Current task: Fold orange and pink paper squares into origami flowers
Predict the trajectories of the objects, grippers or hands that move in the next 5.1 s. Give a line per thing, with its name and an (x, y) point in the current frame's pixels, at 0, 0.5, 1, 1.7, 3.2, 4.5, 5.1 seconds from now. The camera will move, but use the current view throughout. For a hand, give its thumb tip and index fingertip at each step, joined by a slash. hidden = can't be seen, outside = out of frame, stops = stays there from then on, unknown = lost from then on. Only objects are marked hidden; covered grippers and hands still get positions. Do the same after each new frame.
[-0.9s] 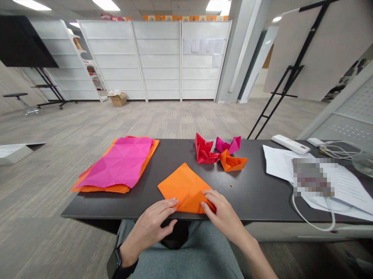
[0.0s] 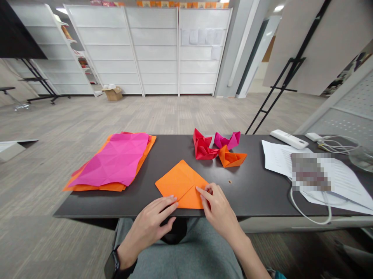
left hand: (170, 215)/(179, 205) (171, 216)/(180, 208) (171, 217)/(179, 209) (191, 226)/(196, 201) (179, 216)/(187, 201) (178, 219)/(187, 202) (178, 220)/(187, 210)
right hand: (204, 197)/(195, 190) (200, 198)/(196, 189) (201, 199)/(196, 190) (201, 194)/(195, 186) (195, 196)/(185, 185) stops

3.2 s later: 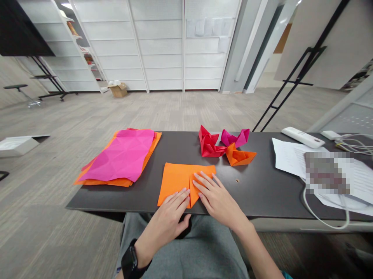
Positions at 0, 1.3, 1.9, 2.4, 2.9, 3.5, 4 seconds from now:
left hand: (185, 213)/(193, 199) (185, 216)/(194, 200) (185, 217)/(194, 208) (185, 217)/(193, 204) (185, 217)/(195, 208) stops
right hand: (201, 194)/(192, 183) (200, 194)/(190, 184) (200, 193)/(191, 186) (201, 192)/(194, 188) (209, 195)/(202, 182) (213, 208)/(204, 209) (201, 183)/(197, 177)

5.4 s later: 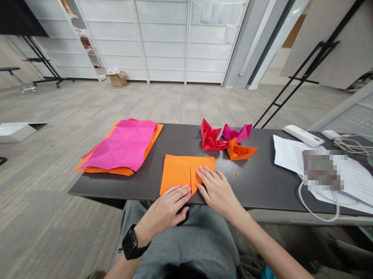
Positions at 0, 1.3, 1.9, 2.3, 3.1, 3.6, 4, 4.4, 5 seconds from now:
left hand: (184, 206)/(195, 195) (184, 205)/(195, 193) (190, 208)/(198, 195) (193, 210)/(201, 191) (193, 212)/(200, 191) (167, 203)/(181, 197) (169, 196)/(177, 196) (185, 172)/(186, 168) (184, 173)/(184, 171)
right hand: (199, 184)/(196, 171) (198, 185)/(195, 169) (200, 185)/(194, 171) (202, 183)/(197, 169) (205, 185)/(198, 172) (197, 192)/(188, 179) (194, 201)/(188, 179) (196, 202)/(192, 176) (196, 202)/(188, 179)

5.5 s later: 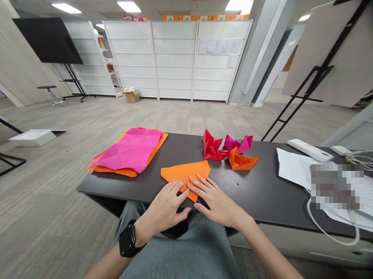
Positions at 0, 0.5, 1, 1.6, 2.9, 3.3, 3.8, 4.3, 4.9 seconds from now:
left hand: (186, 209)/(191, 193) (179, 226)/(195, 202) (179, 225)/(189, 195) (183, 200)/(188, 192) (187, 186)/(190, 179) (187, 185)/(191, 176) (188, 185)/(191, 176) stops
right hand: (194, 206)/(187, 185) (193, 200)/(185, 186) (189, 196)/(184, 180) (189, 195)/(184, 180) (198, 183)/(194, 174) (195, 188)/(192, 177) (194, 188)/(190, 178) stops

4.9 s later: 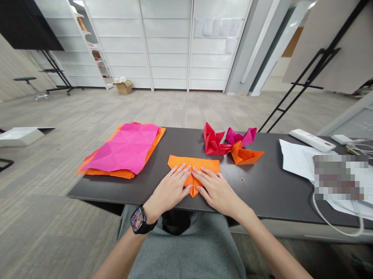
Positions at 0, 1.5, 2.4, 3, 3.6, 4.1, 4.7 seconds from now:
left hand: (192, 185)/(194, 171) (190, 207)/(197, 200) stops
right hand: (198, 187)/(191, 174) (196, 194)/(188, 178) (207, 172)/(201, 160) (206, 172)/(197, 165) (202, 179)/(191, 176) (199, 185)/(187, 173) (196, 190)/(183, 173)

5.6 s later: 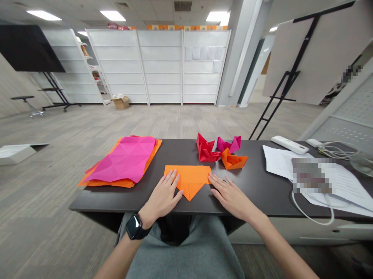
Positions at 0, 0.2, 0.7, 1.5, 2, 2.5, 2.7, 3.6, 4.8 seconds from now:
orange paper sheet being folded: (188, 180) (189, 180) (187, 180) (189, 182) (188, 183) (190, 186) (189, 182) (190, 189) (189, 189)
right hand: (211, 191)/(205, 178) (210, 178)/(205, 177) (199, 181)/(195, 179) (200, 181)/(197, 167) (200, 183)/(200, 175) (201, 186)/(202, 181) (199, 180)/(198, 175) (208, 195)/(198, 195) (214, 189)/(210, 183)

